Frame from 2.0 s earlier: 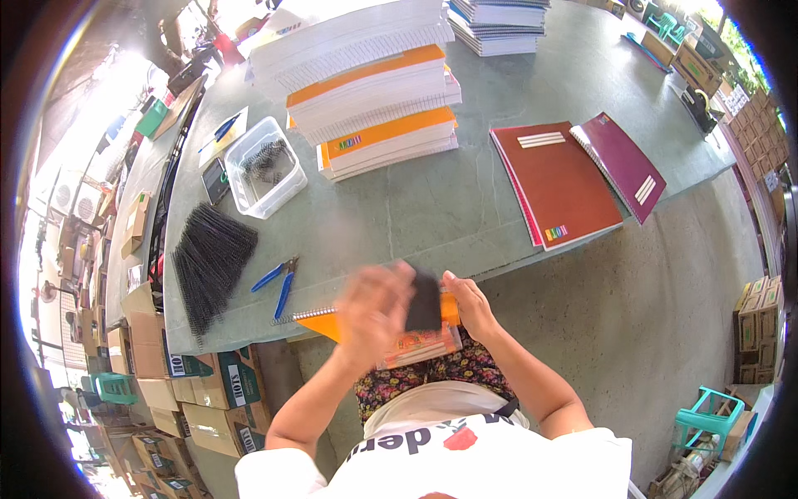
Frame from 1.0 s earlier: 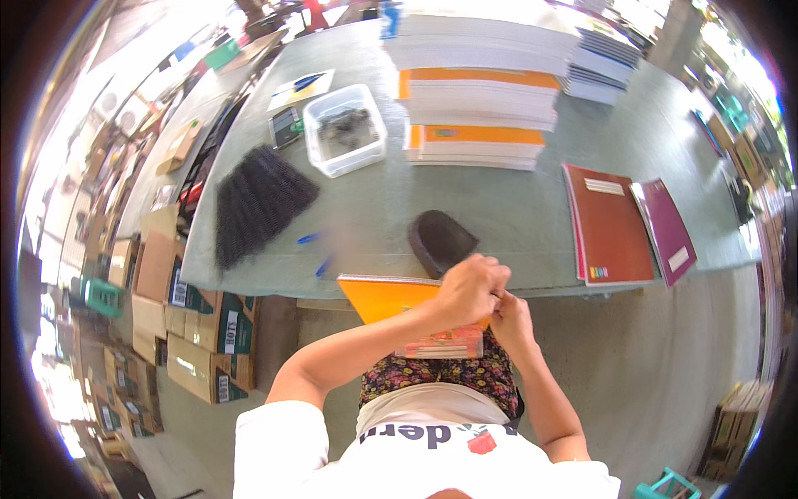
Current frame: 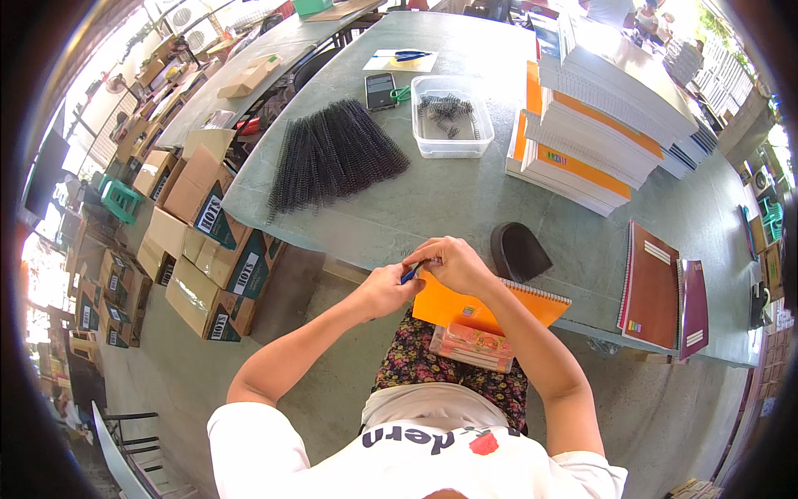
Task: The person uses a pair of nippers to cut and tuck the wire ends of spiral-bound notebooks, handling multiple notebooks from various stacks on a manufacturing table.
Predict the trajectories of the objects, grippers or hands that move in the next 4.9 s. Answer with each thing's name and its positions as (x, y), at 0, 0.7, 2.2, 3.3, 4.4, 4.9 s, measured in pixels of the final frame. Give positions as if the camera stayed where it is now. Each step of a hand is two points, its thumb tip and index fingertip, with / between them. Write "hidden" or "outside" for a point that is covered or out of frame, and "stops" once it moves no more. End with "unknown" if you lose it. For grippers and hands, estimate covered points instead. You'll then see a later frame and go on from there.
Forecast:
orange spiral notebook: (486, 308) (484, 306) (699, 265) (649, 288) stops
blue-handled nippers: (409, 274) (404, 277) (418, 242) (424, 217) (418, 219) (425, 213)
left hand: (415, 284)/(406, 287) (403, 285)/(397, 278) (435, 250)/(433, 237) (430, 220)/(419, 201) (421, 224)/(412, 203) (428, 218)/(418, 200)
right hand: (425, 268)/(410, 260) (428, 266)/(425, 256) (722, 286)/(732, 269) outside outside (400, 474)/(364, 454)

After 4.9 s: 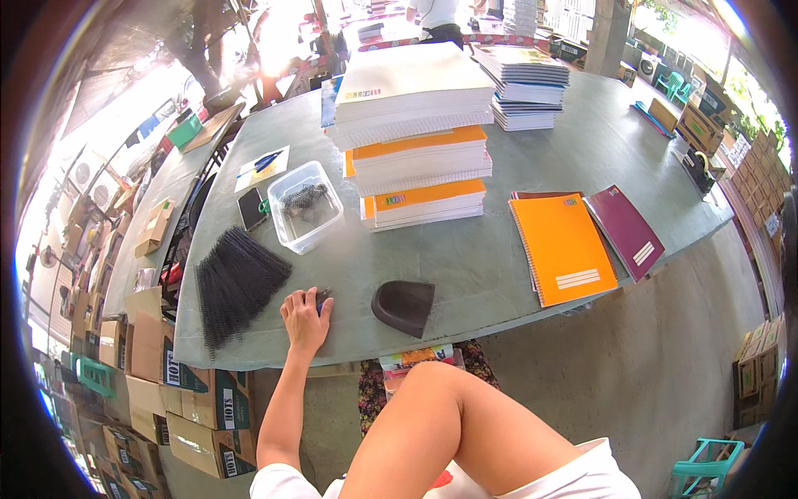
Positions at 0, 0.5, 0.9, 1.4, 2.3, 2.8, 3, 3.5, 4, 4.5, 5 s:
red notebook: hidden hidden hidden (444, 88) (424, 314) (426, 342) (417, 358) (422, 337) (430, 352) (396, 361) (396, 361)
yellow notebook: hidden hidden hidden hidden (416, 258) (415, 314) (407, 319) (408, 308) (418, 332) (373, 341) (373, 341)
white-covered notebook: (411, 72) (411, 72) (405, 74) (419, 81) (416, 238) (417, 308) (409, 313) (408, 303) (415, 328) (364, 340) (364, 340)
left hand: (327, 303)/(312, 292) (353, 192)/(352, 166) (456, 121)/(479, 92) (442, 104)/(468, 76) (306, 310)/(301, 247) (354, 344)/(353, 316) (354, 348)/(355, 322) (348, 336)/(348, 309) (237, 295)/(240, 302) (244, 304)/(241, 320) (257, 281)/(249, 294)
right hand: outside (336, 493)/(311, 484) outside/(311, 489) outside (503, 338)/(497, 301) (471, 355)/(471, 339) (465, 367)/(465, 354) (473, 367)/(471, 343) (468, 370)/(466, 347) (439, 328)/(437, 311) (410, 251)/(402, 232)

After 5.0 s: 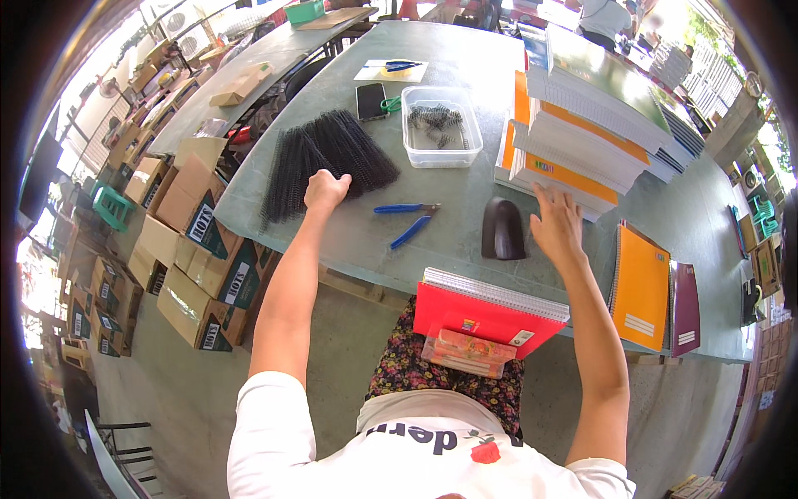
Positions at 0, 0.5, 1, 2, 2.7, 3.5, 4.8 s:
black spiral coil: hidden (294, 173) (284, 203) (350, 325) (357, 335) (367, 330) hidden
left hand: (342, 176)/(325, 184) (292, 177)/(296, 186) (275, 203)/(278, 207) (414, 305)/(410, 297) (406, 296)/(400, 320) (408, 313)/(403, 317) (480, 220)/(464, 192)
right hand: (525, 220)/(523, 198) (554, 301)/(565, 289) (447, 311)/(441, 289) (434, 305)/(430, 292) (433, 319)/(426, 306) (431, 315)/(425, 303) (427, 302)/(432, 299)

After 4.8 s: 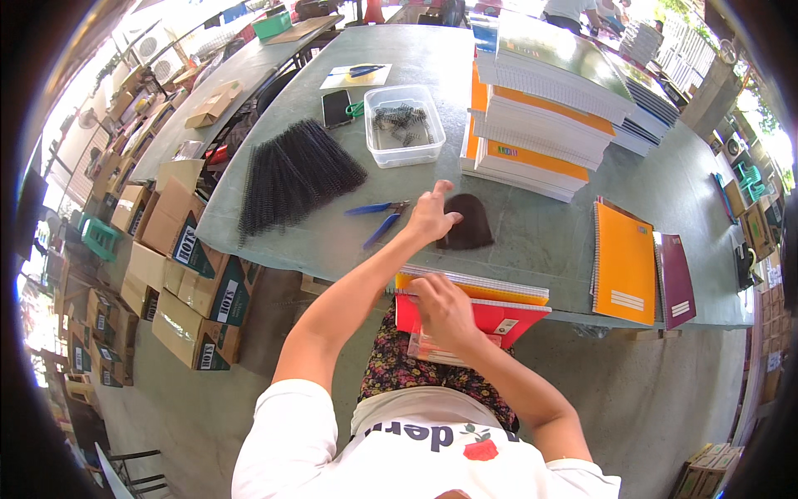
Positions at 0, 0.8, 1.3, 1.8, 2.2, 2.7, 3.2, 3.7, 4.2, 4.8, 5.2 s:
black rubber pad: (466, 222) (391, 284) (402, 284) (423, 308) (437, 317) (441, 295) (442, 292) (476, 305) (494, 302) (462, 220) (468, 225)
red notebook: (474, 318) (467, 314) (461, 314) (460, 316) (461, 315) (476, 317) (477, 321) (478, 321) (473, 321) (450, 320) (462, 322)
black spiral coil: hidden hidden hidden hidden (381, 278) (418, 283) (455, 301) (458, 298) (466, 303) (449, 307) (455, 305)
left hand: (460, 213)/(444, 186) (384, 290)/(381, 277) (398, 294)/(402, 281) (410, 299)/(418, 285) (424, 307)/(433, 295) (437, 303)/(445, 292) (451, 313)/(461, 300) (464, 306)/(474, 292) (491, 307)/(503, 296) (456, 206)/(461, 192) (481, 323)/(487, 315)
right hand: (412, 297)/(417, 294) (482, 310)/(486, 304) (467, 311)/(472, 306) (474, 314)/(470, 303) (473, 313)/(470, 300) (510, 323)/(512, 314) (513, 323)/(512, 314) (511, 322)/(508, 315) (537, 310)/(506, 314) (502, 326)/(494, 319) (504, 334)/(504, 320)

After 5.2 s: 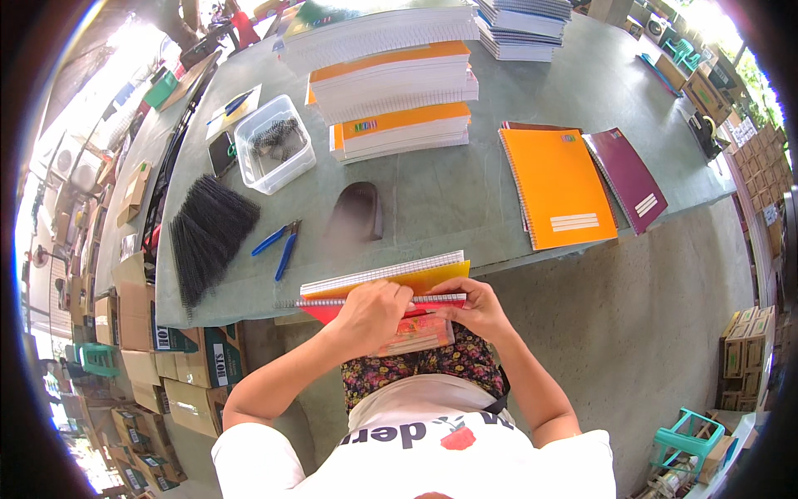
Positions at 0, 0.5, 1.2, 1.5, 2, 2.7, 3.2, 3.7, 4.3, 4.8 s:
blue-handled nippers: (281, 243) (281, 243) (281, 243) (285, 247) (294, 343) (300, 327) (307, 338) (273, 295) (275, 261) (272, 273)
red notebook: (387, 314) (386, 314) (371, 307) (348, 319) (372, 314) (373, 311) (384, 308) (385, 315) (497, 208) (547, 171)
black spiral coil: (372, 301) (376, 302) (361, 297) (340, 305) (358, 294) (368, 291) (375, 290) (379, 302) (464, 213) (506, 169)
left hand: (405, 308)/(409, 297) (429, 303)/(424, 287) (439, 276)/(430, 241) (283, 270)/(277, 237) (311, 343)/(318, 333) (317, 332)/(313, 330) (320, 330)/(329, 330) (297, 291)/(295, 290) (289, 264)/(272, 252) (191, 283)/(186, 294)
right hand: (436, 309)/(431, 295) (441, 308)/(435, 297) (448, 303)/(444, 282) (366, 312)/(364, 289) (315, 304)/(309, 296) (319, 305)/(301, 310) (321, 303)/(321, 294) (320, 323)/(323, 315) (581, 203)/(578, 186) (571, 215)/(579, 193)

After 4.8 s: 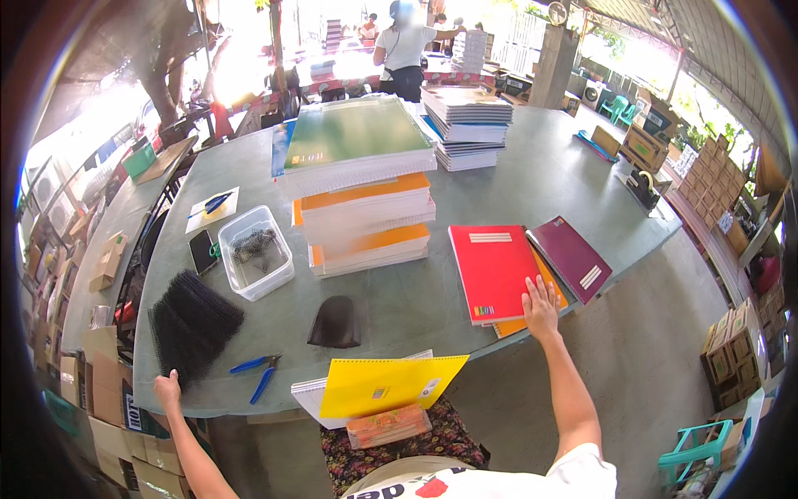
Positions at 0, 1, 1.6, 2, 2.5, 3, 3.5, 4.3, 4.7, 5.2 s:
yellow notebook: (389, 385) (389, 385) (350, 400) (366, 393) (367, 401) (368, 407) (370, 406) (368, 406) (367, 405) (360, 397)
white-covered notebook: (312, 398) (359, 373) (357, 372) (344, 377) (366, 385) (344, 382) stops
black spiral coil: hidden hidden hidden hidden (271, 496) (283, 439) (278, 442) (277, 433) (279, 429) (275, 460)
left hand: (165, 372)/(160, 381) (138, 368)/(138, 368) (304, 443)/(279, 413) (320, 431)/(300, 407) (274, 434)/(273, 428) (314, 410)/(314, 408) (321, 410)/(323, 409) (319, 404)/(318, 406) (297, 402)/(298, 401) (306, 419)/(270, 392)
right hand: (521, 303)/(525, 283) (404, 345)/(406, 342) (417, 342)/(415, 340) (384, 356)/(383, 337) (338, 413)/(319, 403) (344, 419)/(323, 414) (349, 425)/(328, 415) (350, 422)/(327, 413) (343, 429)/(327, 420) (318, 403)/(313, 395)

